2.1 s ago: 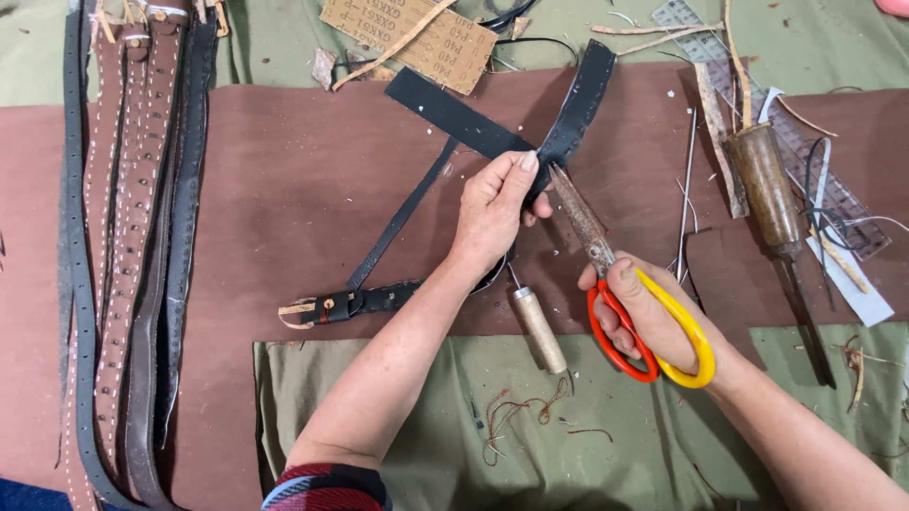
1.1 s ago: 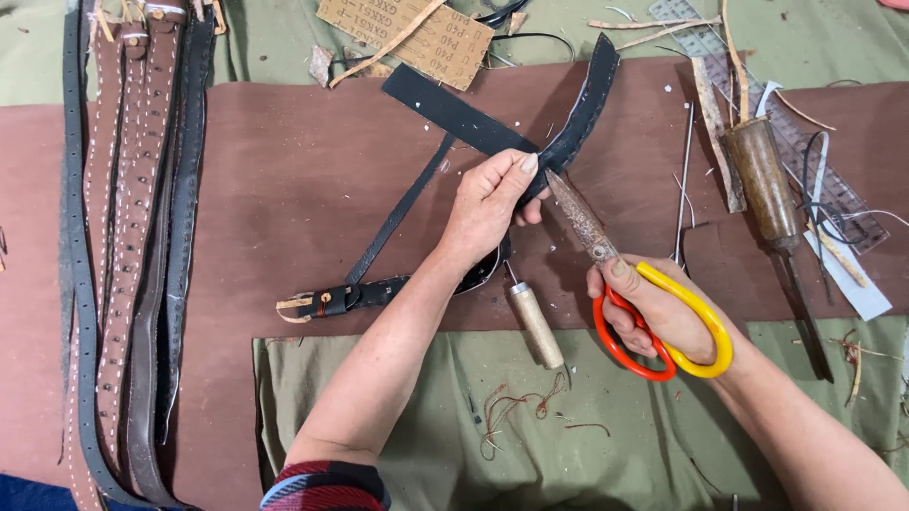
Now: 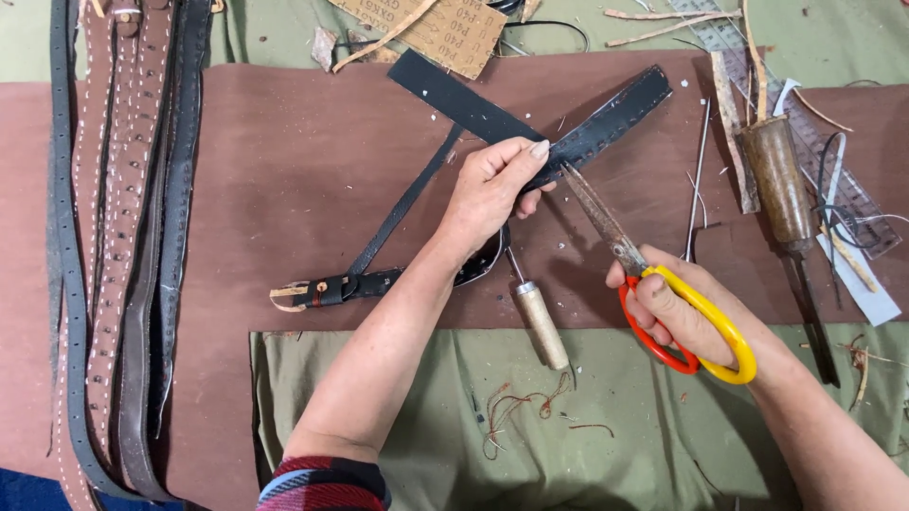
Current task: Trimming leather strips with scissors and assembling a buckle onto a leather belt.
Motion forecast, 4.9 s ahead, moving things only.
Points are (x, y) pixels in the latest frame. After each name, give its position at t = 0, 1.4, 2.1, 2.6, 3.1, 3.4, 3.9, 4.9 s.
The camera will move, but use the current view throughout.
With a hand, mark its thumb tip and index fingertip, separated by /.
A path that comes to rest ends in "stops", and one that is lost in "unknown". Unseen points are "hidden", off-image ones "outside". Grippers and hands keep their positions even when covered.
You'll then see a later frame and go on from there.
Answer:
black studded leather belt with buckle: (498, 250) (500, 250) (497, 250) (498, 248) (494, 251) (491, 250) (480, 245) (479, 244)
left hand: (543, 147)/(551, 183) (547, 148)/(549, 183) (548, 154)/(530, 189) (545, 151)/(546, 180) (549, 160)/(534, 194) (548, 159)/(529, 193) (538, 167)/(519, 199) (538, 152)/(535, 183)
right hand: (644, 274)/(612, 287) (640, 262)/(608, 292) (642, 257)/(605, 294) (629, 269)/(601, 291) (625, 273)/(603, 297) (617, 273)/(607, 303) (605, 288)/(615, 312) (683, 286)/(611, 295)

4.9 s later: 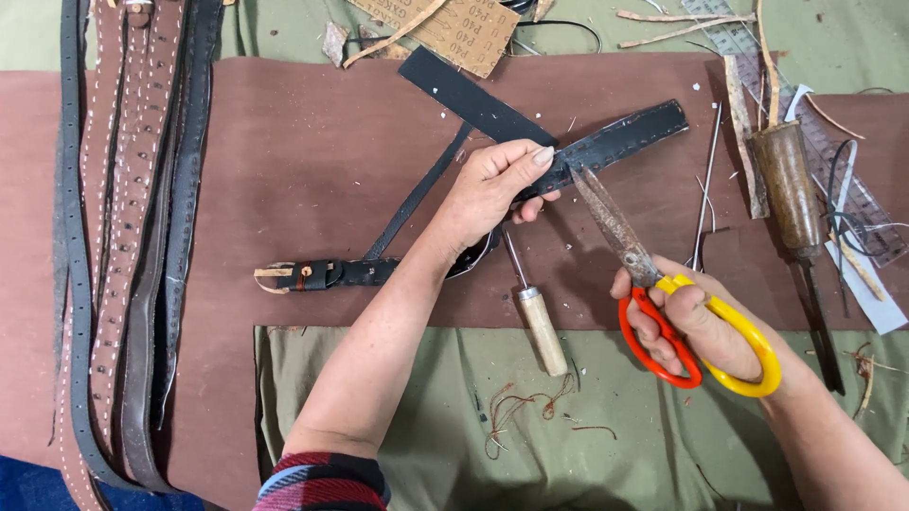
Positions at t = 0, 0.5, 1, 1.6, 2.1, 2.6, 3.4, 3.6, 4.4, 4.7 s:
scissors with red and yellow handles: (660, 287) (664, 285) (659, 288) (646, 287) (644, 283) (640, 283) (644, 279) (652, 280) (647, 287) (632, 303)
left hand: (550, 153)/(546, 184) (551, 155)/(553, 186) (561, 167)/(552, 203) (561, 168)/(541, 205) (558, 170)/(537, 204) (557, 170)/(536, 204) (554, 165)/(533, 200) (555, 162)/(543, 196) (552, 152)/(563, 183) (559, 158)/(573, 179)
right hand: (694, 291)/(619, 298) (683, 278)/(624, 300) (637, 307)/(660, 309) (620, 317)/(651, 252) (629, 311)/(649, 251) (629, 306)/(647, 254) (635, 292)/(652, 261) (632, 294)/(653, 273) (640, 288)/(609, 294) (609, 328)/(618, 297)

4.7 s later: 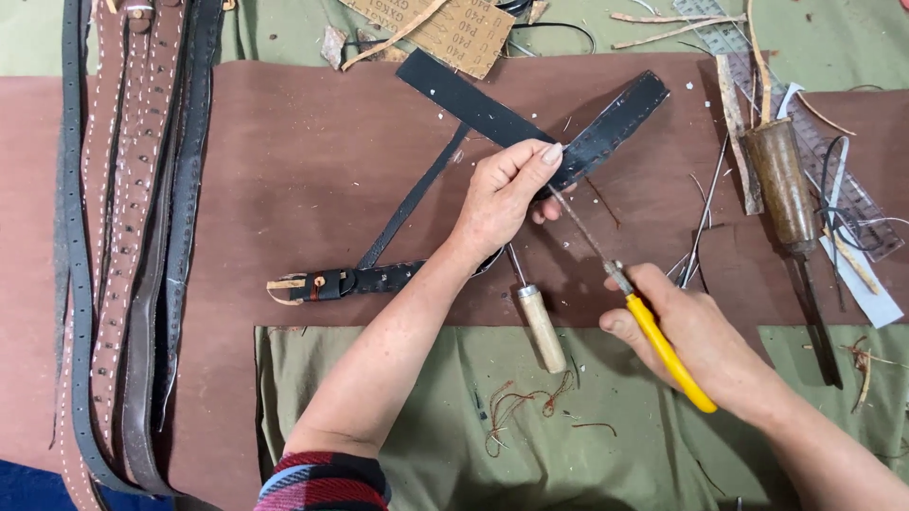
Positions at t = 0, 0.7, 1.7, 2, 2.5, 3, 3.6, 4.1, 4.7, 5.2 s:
scissors with red and yellow handles: (629, 295) (662, 278) (661, 281) (658, 283) (652, 279) (651, 266) (654, 262) (648, 270) (652, 270) (662, 270)
black studded leather belt with buckle: (494, 253) (495, 252) (490, 249) (487, 250) (485, 249) (577, 145) (506, 186) (480, 156) stops
left hand: (556, 151)/(570, 173) (552, 150)/(571, 169) (553, 156)/(562, 183) (552, 159)/(543, 192) (553, 154)/(569, 159) (577, 144)/(565, 180) (554, 161)/(553, 147) (536, 145)/(542, 144) (536, 144)/(538, 151) (541, 148)/(546, 148)
right hand: (607, 321)/(616, 290) (684, 256)/(617, 295) (658, 274)/(621, 301) (647, 276)/(623, 303) (640, 277)/(620, 298) (645, 254)/(615, 280) (654, 243)/(622, 280) (673, 259)/(606, 289) (680, 264)/(613, 286) (686, 261)/(620, 284)

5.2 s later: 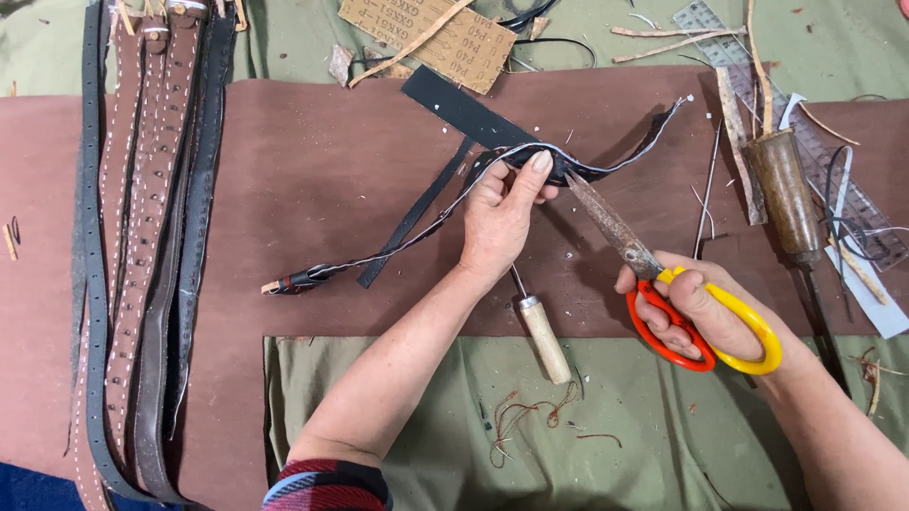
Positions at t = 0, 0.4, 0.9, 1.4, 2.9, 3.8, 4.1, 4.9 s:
scissors with red and yellow handles: (663, 280) (666, 280) (668, 281) (672, 282) (667, 272) (662, 270) (647, 272) (648, 245)
black studded leather belt with buckle: (479, 169) (482, 169) (479, 169) (477, 169) (450, 227) (534, 183) (531, 183) (538, 208)
left hand: (542, 160)/(547, 160) (553, 163)/(557, 164) (549, 164)/(557, 162) (550, 168)/(556, 166) (598, 194)/(573, 191) (540, 159)/(549, 169) (538, 159)/(544, 168) (552, 172)/(560, 171)
right hand: (687, 271)/(623, 293) (662, 274)/(629, 295) (662, 272)/(633, 299) (658, 275)/(636, 304) (664, 263)/(635, 289) (669, 288)/(625, 268) (606, 325)/(654, 253) (628, 275)/(652, 224)

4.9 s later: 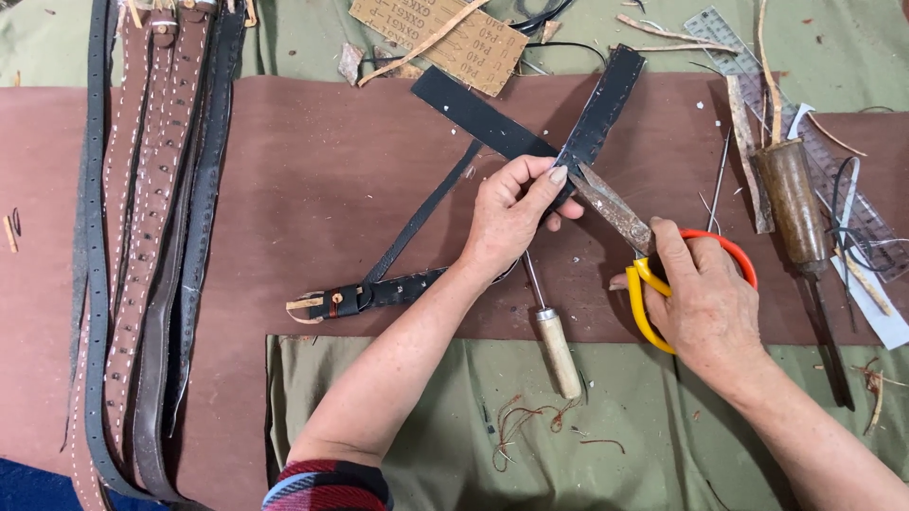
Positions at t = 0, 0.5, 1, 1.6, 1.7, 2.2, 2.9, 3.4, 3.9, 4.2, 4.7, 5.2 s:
black studded leather belt with buckle: (547, 210) (545, 213) (543, 218) (543, 222) (543, 222) (545, 221) (543, 220) (540, 221) (539, 223) (538, 227) stops
right hand: (634, 279)/(659, 228) (633, 278)/(656, 230) (626, 281)/(657, 234) (624, 282)/(656, 239) (626, 284)/(657, 238) (644, 274)/(660, 237) (616, 302)/(657, 245) (610, 306)/(663, 234) (619, 292)/(661, 232) (626, 284)/(667, 230) (658, 276)/(666, 229) (643, 270)/(669, 230)

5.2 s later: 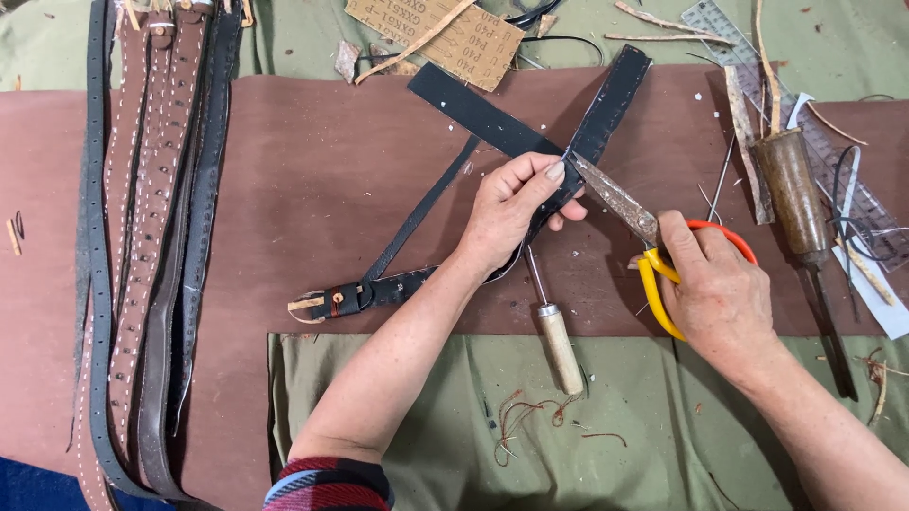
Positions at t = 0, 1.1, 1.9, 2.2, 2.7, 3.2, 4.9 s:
scissors with red and yellow handles: (660, 243) (739, 200) (705, 124) (746, 120) (824, 132) (785, 141) hidden
black studded leather belt with buckle: (537, 223) (541, 222) (538, 222) (558, 219) (574, 219) (525, 232) (486, 212)
left hand: (560, 169)/(576, 173) (570, 177)/(588, 165) (578, 187)/(598, 174) (603, 233)/(617, 193) (518, 266)/(523, 246) (420, 311)/(417, 292) (556, 237)/(549, 215)
right hand: (642, 261)/(666, 221) (704, 216)/(708, 186) (658, 136)/(668, 118) (684, 141)/(708, 113) (750, 133)/(790, 121) (705, 156)/(749, 134) unknown

